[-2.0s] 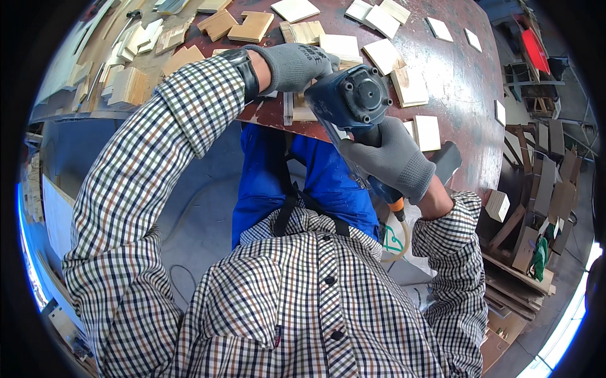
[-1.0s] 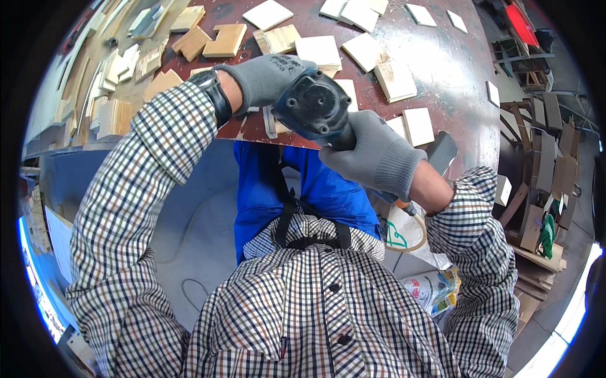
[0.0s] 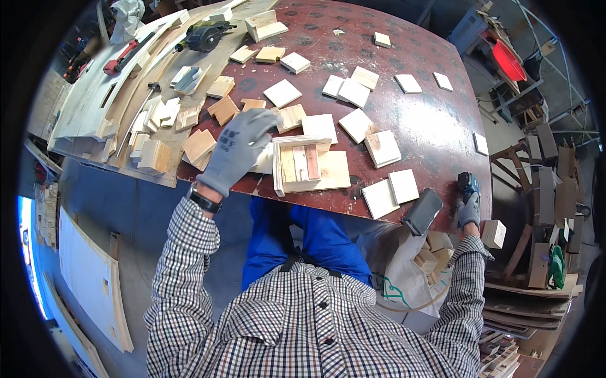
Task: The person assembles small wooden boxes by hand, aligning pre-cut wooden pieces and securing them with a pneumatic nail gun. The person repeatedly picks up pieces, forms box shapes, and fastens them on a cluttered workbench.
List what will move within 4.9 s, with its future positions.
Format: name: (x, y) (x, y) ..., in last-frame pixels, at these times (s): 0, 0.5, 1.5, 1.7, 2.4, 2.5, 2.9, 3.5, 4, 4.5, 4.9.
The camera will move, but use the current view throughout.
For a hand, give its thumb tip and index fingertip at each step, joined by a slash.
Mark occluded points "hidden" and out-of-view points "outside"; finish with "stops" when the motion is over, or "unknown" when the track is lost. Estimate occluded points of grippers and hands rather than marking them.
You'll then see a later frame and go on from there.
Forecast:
blue pneumatic nail gun: (467, 187) (465, 189) (333, 145) (333, 147) (332, 148) (331, 147) (327, 149) (502, 185) (480, 220) (486, 204) (445, 174)
pale square plywood panel: (259, 159) (230, 157) stops
left hand: (258, 141)/(269, 124) (235, 183)/(223, 152) (300, 186)/(297, 180) (303, 187)/(300, 182) (305, 187)/(302, 182) (304, 187)/(301, 182) (301, 185)/(301, 180) (294, 186)/(290, 169) (227, 180)/(221, 160) (293, 194)/(295, 176) (289, 193)/(289, 170)
right hand: (458, 200)/(473, 189) (458, 203)/(473, 192) (331, 172)/(334, 172) (331, 172)/(336, 172) (334, 174)/(337, 169) (333, 173)/(336, 169) (329, 174)/(335, 173) (489, 196)/(488, 193) (476, 223)/(474, 223) (477, 214)/(475, 214) (443, 201)/(438, 195)

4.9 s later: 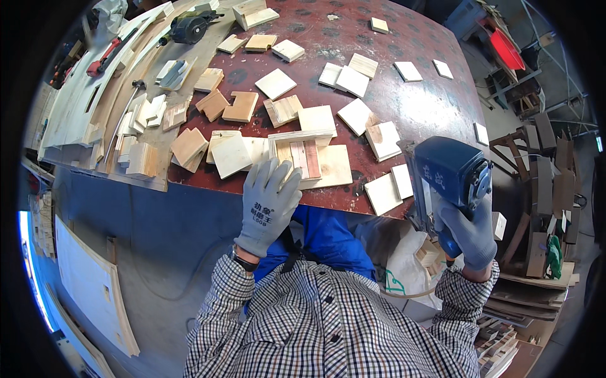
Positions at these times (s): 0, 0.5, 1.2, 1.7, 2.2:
blue pneumatic nail gun: (449, 181) (468, 200) (345, 147) (338, 149) (384, 163)
left hand: (293, 191)/(293, 169) (228, 174)/(214, 144) (310, 199)/(310, 177) stops
right hand: (445, 207)/(441, 201) (459, 220)/(455, 221) (350, 174)/(351, 177) (344, 172)/(349, 177) (382, 188)/(380, 187)

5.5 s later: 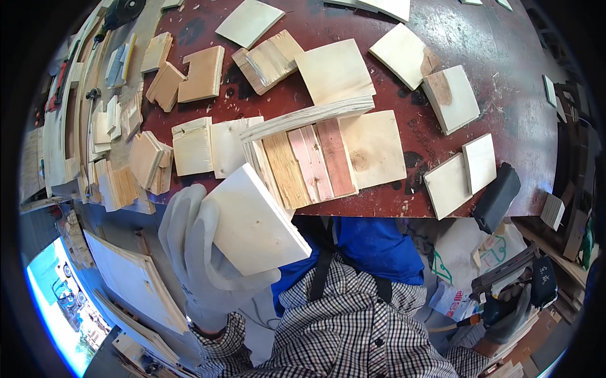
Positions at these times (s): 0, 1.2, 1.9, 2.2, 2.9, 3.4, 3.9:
blue pneumatic nail gun: (526, 286) (523, 282) (526, 282) (514, 267) (486, 132) (473, 127) (476, 132)
pale square plywood panel: (254, 221) (312, 162) (306, 155) (311, 152) (308, 144) (303, 143) (311, 143)
left hand: (284, 271)/(210, 204) (308, 195)/(289, 143) (321, 207)/(262, 145) (323, 196)/(292, 140) (313, 182)/(283, 136) (307, 183)/(279, 138) (307, 187)/(285, 137)
right hand: (528, 285)/(520, 288) (524, 281)/(519, 278) (524, 286)/(520, 281) (509, 282)/(504, 269) (493, 130)/(487, 131) (474, 126)/(465, 123) (480, 129)/(469, 121)

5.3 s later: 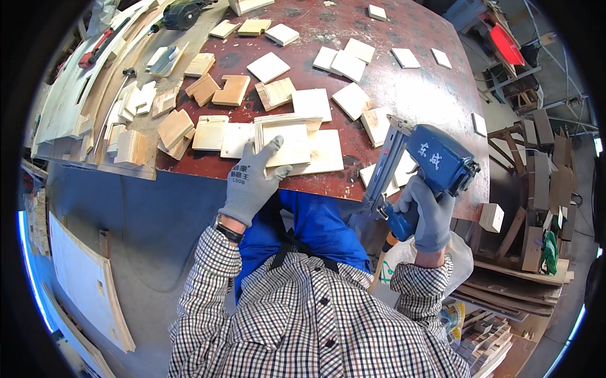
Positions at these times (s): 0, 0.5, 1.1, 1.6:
blue pneumatic nail gun: (426, 165) (477, 181) (486, 205) (483, 227)
left hand: (291, 168)/(277, 139) (287, 169)/(273, 137) (287, 176)/(260, 132) (372, 206)/(374, 172)
right hand: (415, 181)/(413, 182) (460, 195)/(458, 193) (473, 217)/(471, 214) (467, 239)/(465, 237)

